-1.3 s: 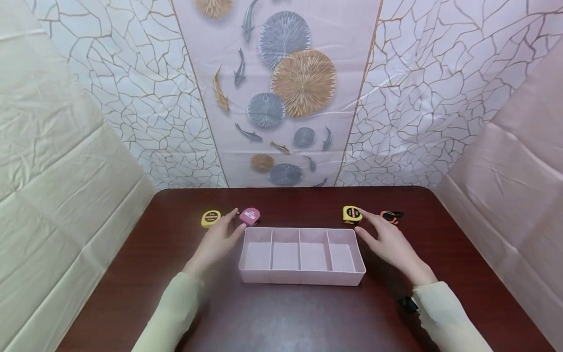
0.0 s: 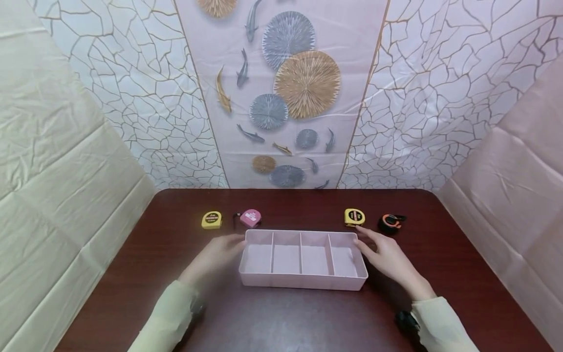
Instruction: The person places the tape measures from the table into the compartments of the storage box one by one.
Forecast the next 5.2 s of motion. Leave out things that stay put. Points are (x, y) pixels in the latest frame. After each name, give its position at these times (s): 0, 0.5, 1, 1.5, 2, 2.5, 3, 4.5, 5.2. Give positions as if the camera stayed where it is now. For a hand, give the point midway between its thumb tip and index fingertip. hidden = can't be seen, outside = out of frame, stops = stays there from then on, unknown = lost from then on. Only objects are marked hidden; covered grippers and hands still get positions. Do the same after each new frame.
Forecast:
right hand: (360, 233) (360, 237) (360, 238) (360, 238) (360, 238) (360, 238) (359, 239) (359, 240) (377, 219)

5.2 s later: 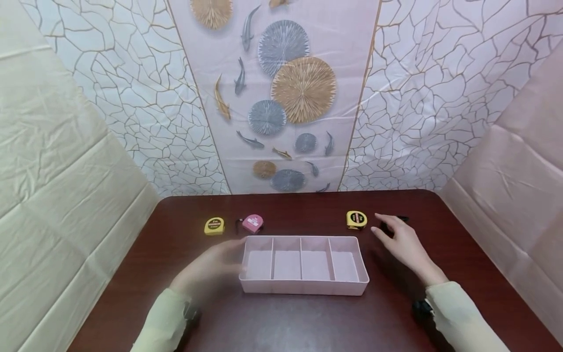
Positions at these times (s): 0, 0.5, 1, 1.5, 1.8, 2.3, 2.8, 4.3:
right hand: (378, 220) (390, 215) (400, 217) (402, 220) (399, 222) (397, 223) (395, 224) (395, 228)

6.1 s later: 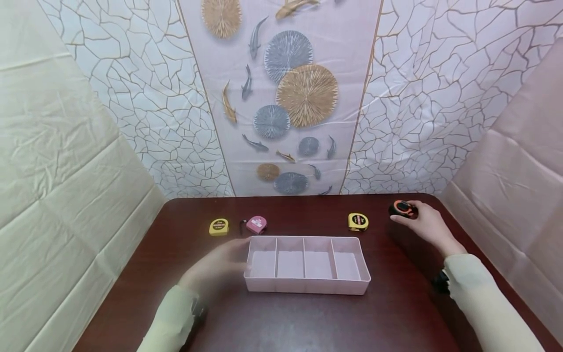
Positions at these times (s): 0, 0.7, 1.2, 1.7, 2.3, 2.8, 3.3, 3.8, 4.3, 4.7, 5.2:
black and orange tape measure: (402, 210) (403, 196) (403, 184) (400, 173) (393, 162) (376, 159) (353, 157) (328, 162) (303, 171) (289, 178) (274, 196)
right hand: (403, 209) (402, 195) (404, 184) (403, 174) (396, 162) (380, 160) (357, 159) (331, 164) (306, 174) (293, 180) (277, 199)

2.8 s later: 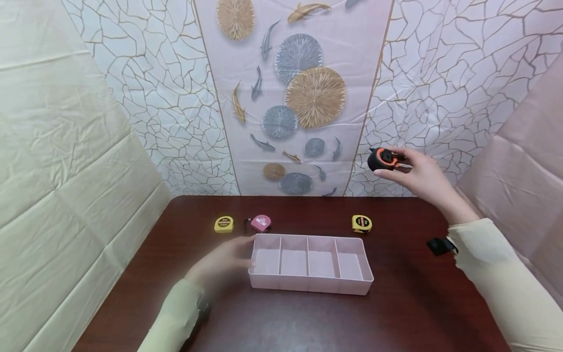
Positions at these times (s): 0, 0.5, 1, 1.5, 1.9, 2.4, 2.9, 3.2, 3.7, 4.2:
black and orange tape measure: (382, 160) (360, 158) (335, 162) (311, 170) (297, 176) (282, 194) (274, 216) (271, 223) (269, 233) (269, 238)
right hand: (386, 162) (363, 160) (338, 164) (314, 173) (301, 179) (285, 197) (279, 218) (276, 225) (272, 233) (273, 239)

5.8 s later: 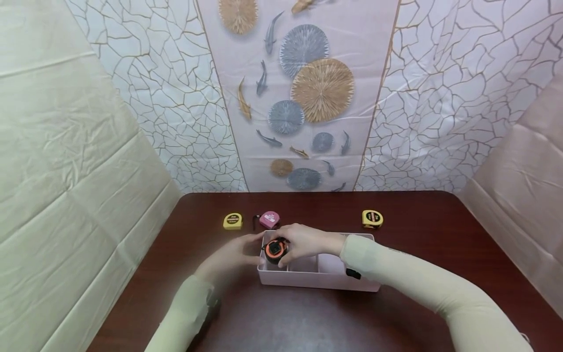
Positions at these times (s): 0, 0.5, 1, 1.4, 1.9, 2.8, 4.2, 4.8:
right hand: (280, 253) (278, 254) (278, 254) (278, 254) (279, 254) (279, 248) (310, 209) (329, 202)

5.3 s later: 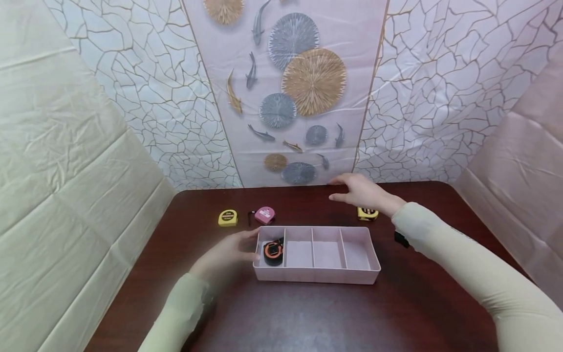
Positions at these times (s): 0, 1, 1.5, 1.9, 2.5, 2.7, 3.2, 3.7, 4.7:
right hand: (334, 190) (354, 185) (363, 191) (367, 199) (369, 207) stops

